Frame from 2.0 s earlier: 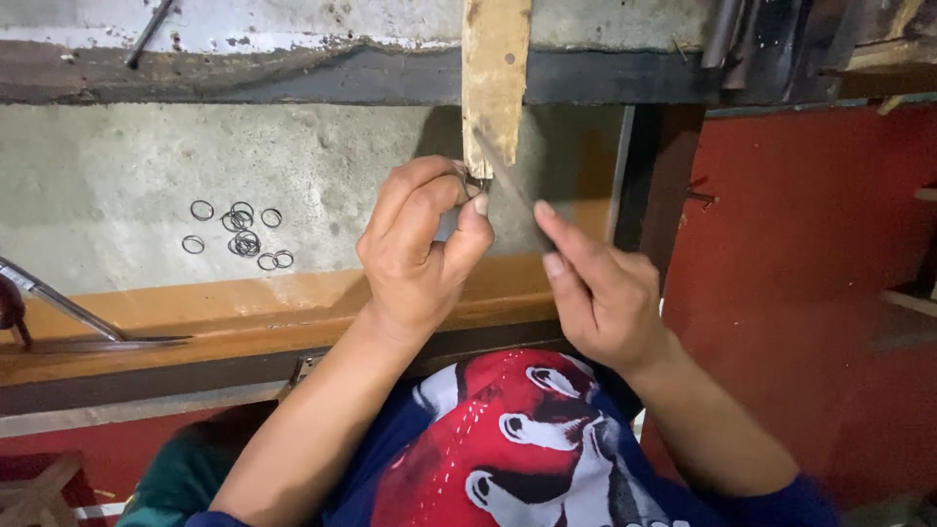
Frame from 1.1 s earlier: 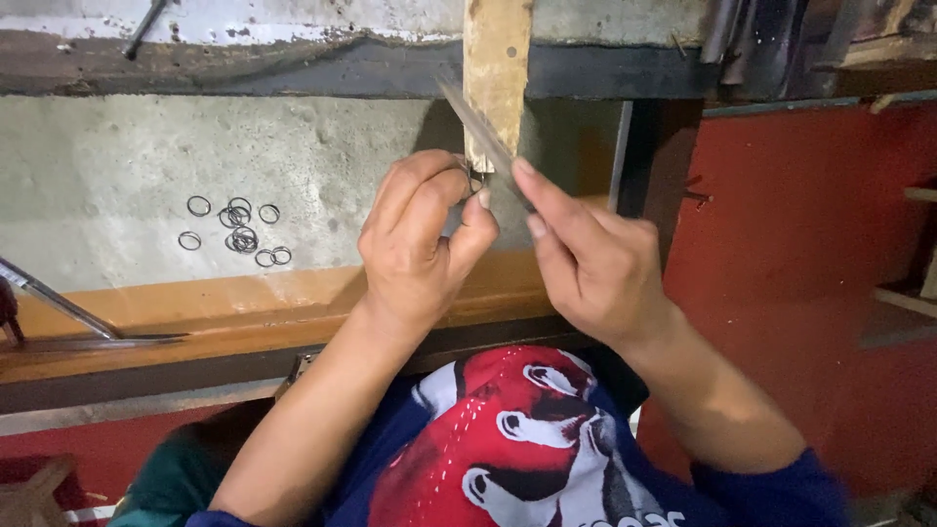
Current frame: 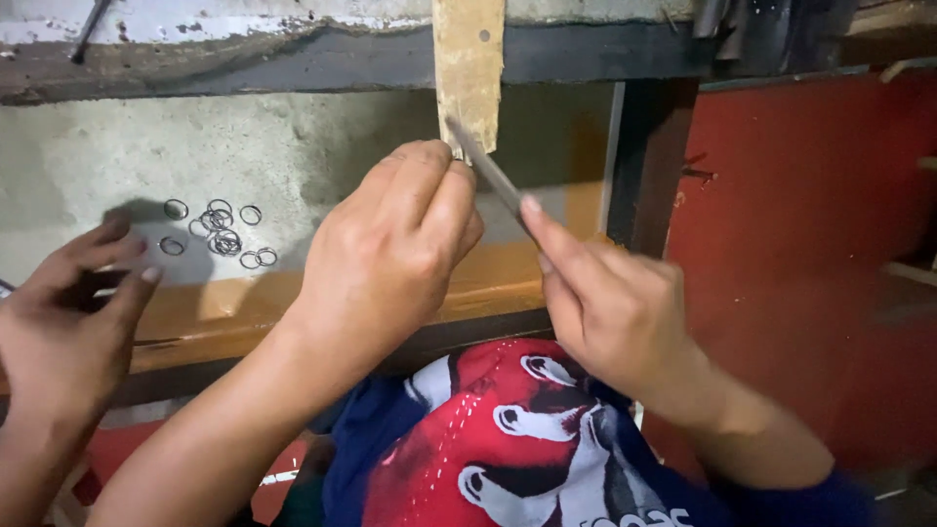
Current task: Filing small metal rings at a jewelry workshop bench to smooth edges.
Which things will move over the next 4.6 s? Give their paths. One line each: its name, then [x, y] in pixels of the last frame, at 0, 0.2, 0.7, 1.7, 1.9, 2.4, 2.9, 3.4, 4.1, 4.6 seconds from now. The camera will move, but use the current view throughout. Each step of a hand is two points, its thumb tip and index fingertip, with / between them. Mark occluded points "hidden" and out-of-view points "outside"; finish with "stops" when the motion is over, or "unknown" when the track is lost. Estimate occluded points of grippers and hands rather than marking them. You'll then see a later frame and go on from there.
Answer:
flat metal hand file: [493, 177] [503, 196] [524, 221] [483, 200] [493, 173] [485, 197] [466, 162] [502, 203] [493, 197] [473, 151]
small metal ring: [460, 158] [454, 161] [454, 178] [455, 162] [459, 164] [458, 161] [457, 162] [448, 176] stops
left hand: [459, 184]/[447, 204] [454, 183]/[445, 198] [448, 197]/[444, 187] [468, 200]/[462, 175] [460, 189]/[455, 176] [462, 188]/[462, 173] [458, 185]/[461, 177] [445, 188]/[438, 187] [447, 183]/[434, 186] [445, 181]/[442, 185]
right hand: [556, 252]/[529, 209] [557, 271]/[539, 225] [567, 299]/[563, 256] [539, 276]/[518, 232] [554, 264]/[537, 217] [552, 276]/[527, 231] [541, 254]/[507, 204] [550, 285]/[538, 239] [547, 280]/[530, 228] [533, 238]/[516, 189]

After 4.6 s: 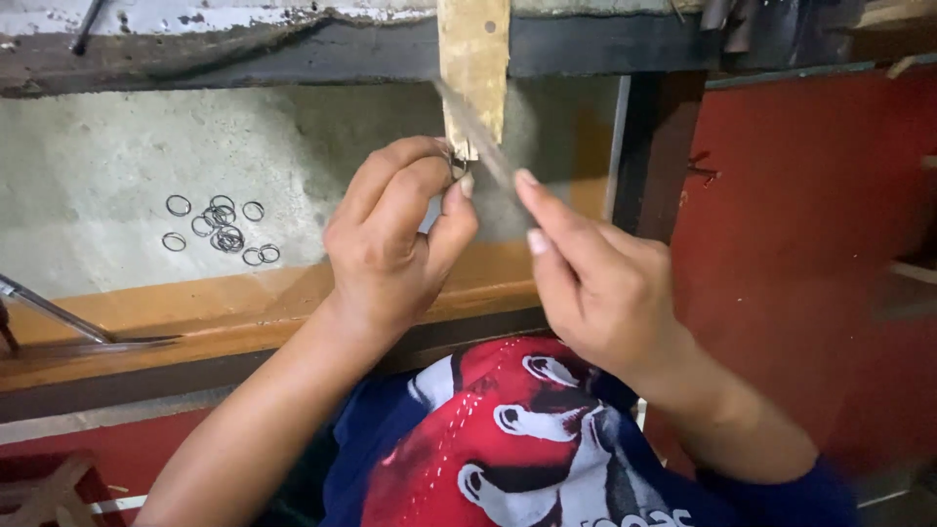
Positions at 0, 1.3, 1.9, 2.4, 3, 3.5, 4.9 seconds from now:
flat metal hand file: [482, 143] [493, 134] [505, 206] [482, 148] [518, 174] [528, 274] [468, 131]
small metal ring: [457, 165] [457, 162] [454, 167] [458, 167] [505, 296] [520, 348] [467, 169]
left hand: [454, 174]/[451, 177] [459, 176]/[456, 176] [455, 176]/[449, 179] [459, 177]/[447, 177] [497, 316]/[496, 314] [503, 352]/[517, 350] [457, 177]/[451, 167]
right hand: [542, 232]/[526, 182] [548, 232]/[537, 176] [556, 278]/[543, 237] [545, 238]/[528, 186] [532, 289]/[513, 242] [542, 358]/[534, 327] [513, 210]/[508, 202]

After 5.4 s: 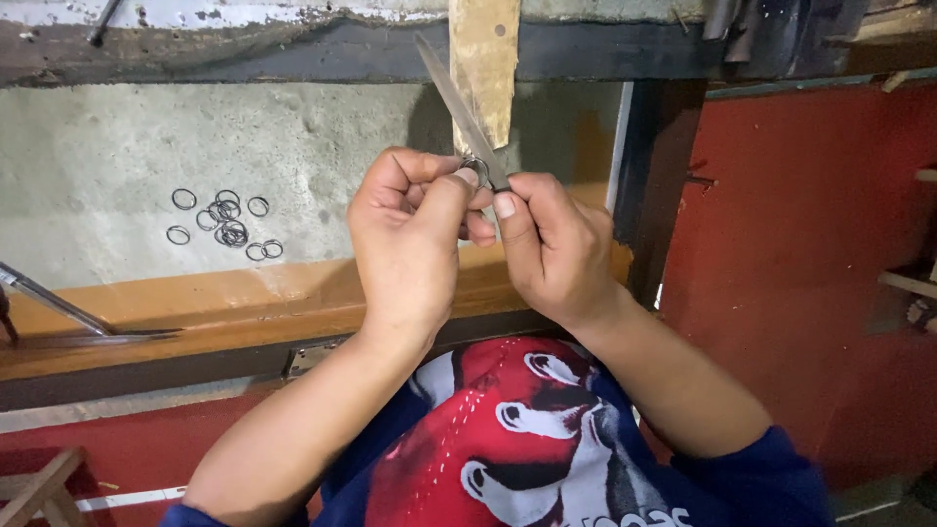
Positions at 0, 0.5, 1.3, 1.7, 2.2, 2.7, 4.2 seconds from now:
flat metal hand file: [464, 117] [468, 121] [451, 113] [516, 179] [464, 110] [445, 118] [465, 139]
left hand: [464, 174]/[456, 174] [461, 170]/[452, 169] [456, 164]/[448, 170] [453, 170]/[451, 167] [455, 167]/[450, 171] [456, 167]/[450, 171] [447, 159]/[448, 170]
right hand: [508, 202]/[508, 192] [514, 204]/[509, 199] [505, 197]/[502, 191] [554, 244]/[552, 234] [518, 192]/[515, 189] [504, 193]/[508, 188] [519, 206]/[521, 202]

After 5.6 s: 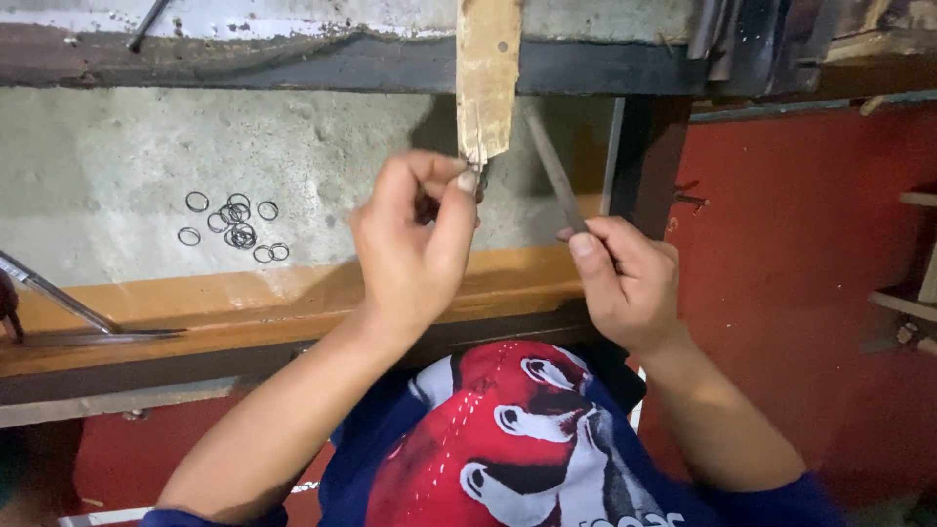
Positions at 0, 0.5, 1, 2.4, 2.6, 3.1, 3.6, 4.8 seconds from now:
flat metal hand file: [556, 176] [574, 245] [558, 244] [560, 254] [550, 260] [564, 253] [566, 253] [569, 345]
small metal ring: [477, 176] [528, 321] [547, 340] [532, 331] [525, 327] [523, 331] [540, 339] [551, 376]
left hand: [451, 178]/[455, 169] [516, 315]/[518, 318] [538, 358]/[533, 348] [516, 332]/[513, 317] [511, 328]/[512, 310] [523, 333]/[527, 308] [526, 340]/[513, 300] [532, 403]/[542, 380]
right hand: [583, 231]/[560, 235] [540, 304]/[539, 292] [550, 326]/[543, 315] [547, 347]/[551, 339] [539, 352]/[548, 335] [561, 340]/[552, 318] [562, 341]/[550, 323] [565, 398]/[557, 377]

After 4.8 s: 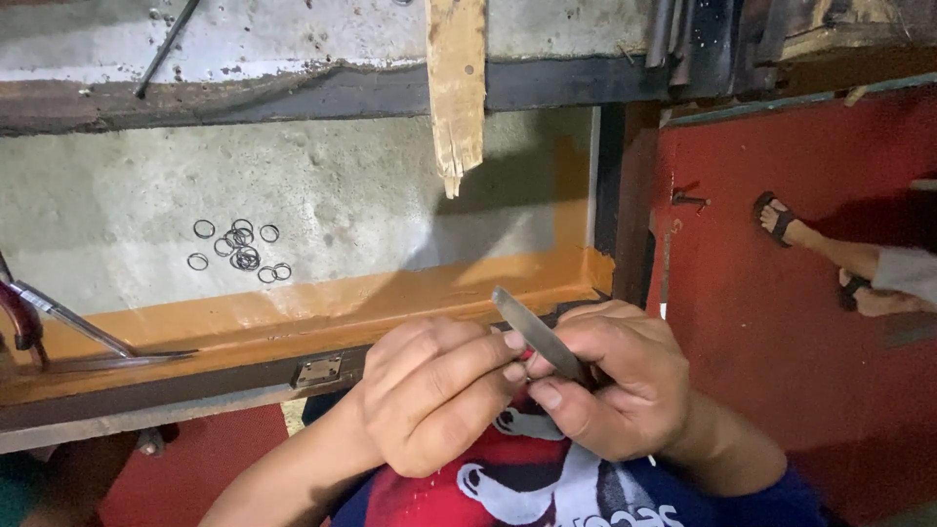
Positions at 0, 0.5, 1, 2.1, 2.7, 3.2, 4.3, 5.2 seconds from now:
flat metal hand file: [542, 337] [540, 272] [506, 247] [527, 246] [525, 225] [502, 208] [488, 220] [481, 163]
small metal ring: [524, 366] [517, 371] [507, 357] [505, 357] [494, 294] [458, 188] stops
left hand: [504, 391]/[515, 370] [502, 378]/[497, 372] [495, 386]/[488, 368] [487, 363]/[502, 364] [485, 295]/[496, 294] [446, 187]/[446, 181] [436, 189]/[437, 186] [434, 190]/[438, 188]
right hand: [538, 386]/[533, 368] [547, 361]/[539, 354] [529, 345]/[532, 361] [532, 352]/[531, 353] [538, 310]/[519, 289] [534, 277]/[528, 231] [521, 283]/[514, 242] [520, 239]/[511, 193]

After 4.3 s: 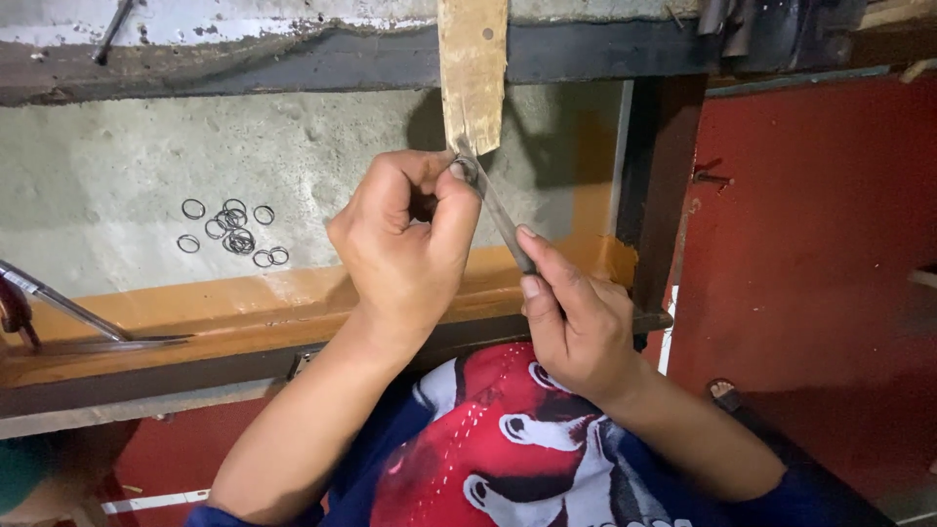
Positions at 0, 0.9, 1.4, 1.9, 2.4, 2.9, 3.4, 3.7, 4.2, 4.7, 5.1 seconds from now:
flat metal hand file: [498, 211] [492, 148] [495, 197] [496, 192] [537, 168] [544, 317] [577, 249] [547, 240] [519, 249] [512, 248] [564, 234]
small metal ring: [466, 171] [464, 170] [466, 172] [466, 170] [480, 231] [514, 329] [515, 345] [504, 341] [507, 340] [507, 330] [517, 319]
left hand: [440, 177]/[440, 175] [438, 178]/[441, 176] [440, 177]/[440, 182] [438, 175]/[438, 183] [472, 239]/[469, 228] [490, 343]/[492, 318] [513, 345]/[519, 346] [508, 350]/[500, 348] [505, 347]/[509, 343] [498, 329]/[508, 333] [498, 315]/[506, 311]
right hand: [532, 282]/[526, 238] [533, 235]/[525, 184] [538, 260]/[524, 222] [542, 260]/[531, 216] [530, 272]/[536, 220] [529, 354]/[530, 327] [553, 341]/[547, 309] [545, 342]/[533, 315] [531, 334]/[528, 316] [521, 309]/[510, 316] [546, 315]/[534, 309]

